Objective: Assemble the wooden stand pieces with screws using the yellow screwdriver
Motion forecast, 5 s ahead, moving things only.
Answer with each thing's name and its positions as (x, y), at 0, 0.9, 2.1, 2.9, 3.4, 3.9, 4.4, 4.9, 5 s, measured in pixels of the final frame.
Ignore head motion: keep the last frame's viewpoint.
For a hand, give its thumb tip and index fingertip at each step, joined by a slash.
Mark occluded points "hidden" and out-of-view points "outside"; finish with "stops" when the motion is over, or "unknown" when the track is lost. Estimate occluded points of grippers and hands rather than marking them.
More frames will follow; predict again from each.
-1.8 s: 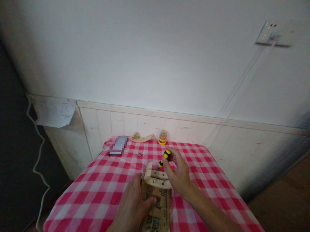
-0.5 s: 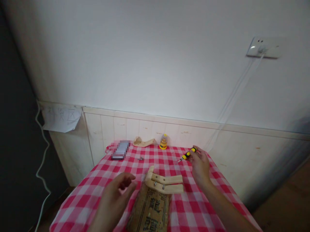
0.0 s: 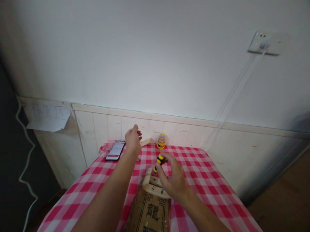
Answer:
yellow and black screwdriver: (159, 162) (161, 170) (168, 161) (163, 169) (159, 171) stops
left hand: (137, 121)/(138, 129) (148, 185)/(147, 170) (128, 155)/(122, 147) (147, 185)/(145, 171) (150, 189)/(152, 173) (148, 187)/(152, 177) (150, 188)/(154, 179) (151, 186)/(155, 183) (151, 186)/(156, 183)
right hand: (160, 163)/(160, 153) (163, 168)/(164, 160) (169, 159)/(173, 152) (165, 166)/(167, 158) (161, 170)/(161, 162) (160, 171)/(160, 164) (160, 170)/(159, 163) (159, 171)/(158, 162) (159, 172)/(156, 162)

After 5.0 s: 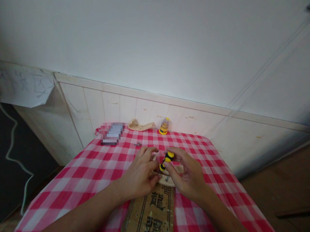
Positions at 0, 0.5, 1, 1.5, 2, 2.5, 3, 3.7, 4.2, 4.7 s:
brown paper-wrapped block with printed characters: (154, 201) (154, 201) (154, 201) (154, 201) (154, 201) (154, 201) (154, 205) (161, 210) stops
left hand: (155, 174)/(161, 171) (157, 173)/(160, 170) (157, 172)/(161, 169) (158, 172)/(160, 167) (157, 171)/(161, 164) (156, 172)/(161, 166) (151, 176)/(147, 168) (150, 175)/(148, 175) (153, 173)/(153, 176) (154, 173)/(155, 176)

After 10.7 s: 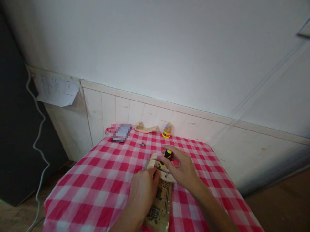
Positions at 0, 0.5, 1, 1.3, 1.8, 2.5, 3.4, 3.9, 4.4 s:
yellow and black screwdriver: (166, 158) (166, 157) (164, 158) (164, 158) (165, 158) (165, 159) (190, 155) (191, 178) (197, 175)
wooden stand assembly with screws: (164, 172) (164, 173) (164, 172) (164, 172) (164, 172) (164, 172) (164, 175) (163, 173) (169, 163)
brown paper-wrapped block with printed characters: (159, 196) (159, 196) (159, 196) (159, 196) (159, 196) (159, 196) (153, 199) (154, 197) (156, 185)
left hand: (155, 171)/(156, 173) (155, 170)/(156, 174) (155, 170)/(156, 173) (155, 171)/(156, 173) (155, 171)/(156, 174) (155, 171)/(156, 174) (140, 188)/(136, 189) (141, 218)/(135, 189) (136, 202)/(141, 173)
right hand: (163, 157)/(161, 148) (163, 156)/(163, 149) (166, 157)/(160, 147) (166, 158)/(161, 147) (163, 158)/(163, 150) (161, 159)/(160, 151) (184, 148)/(180, 142) (174, 164)/(178, 170) (181, 158)/(183, 166)

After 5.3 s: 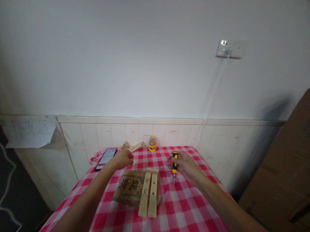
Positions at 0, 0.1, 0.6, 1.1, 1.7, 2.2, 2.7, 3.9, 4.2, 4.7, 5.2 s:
yellow and black screwdriver: (174, 166) (170, 159) (168, 164) (150, 159) (138, 161) (140, 164) (141, 165) (140, 166) (141, 165) stops
left hand: (132, 165)/(134, 162) (136, 166)/(137, 163) (139, 181)/(142, 175) (145, 154)/(147, 153) (142, 161)/(139, 158) (142, 165)/(142, 161) (143, 167)/(142, 161) (142, 168)/(141, 162) (142, 167)/(142, 160) (141, 169)/(141, 158) (143, 166)/(143, 157)
right hand: (170, 157)/(173, 154) (167, 152)/(170, 151) (160, 157)/(162, 158) (147, 154)/(151, 150) (156, 172)/(157, 162) (146, 176)/(146, 170) (146, 179)/(146, 170) (144, 180)/(146, 174) stops

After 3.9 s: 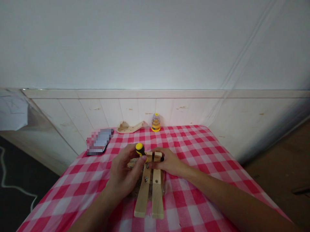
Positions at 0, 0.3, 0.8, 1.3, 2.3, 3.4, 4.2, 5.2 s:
left hand: (143, 155)/(142, 147) (144, 154)/(144, 145) (143, 156)/(142, 142) (144, 153)/(145, 142) stops

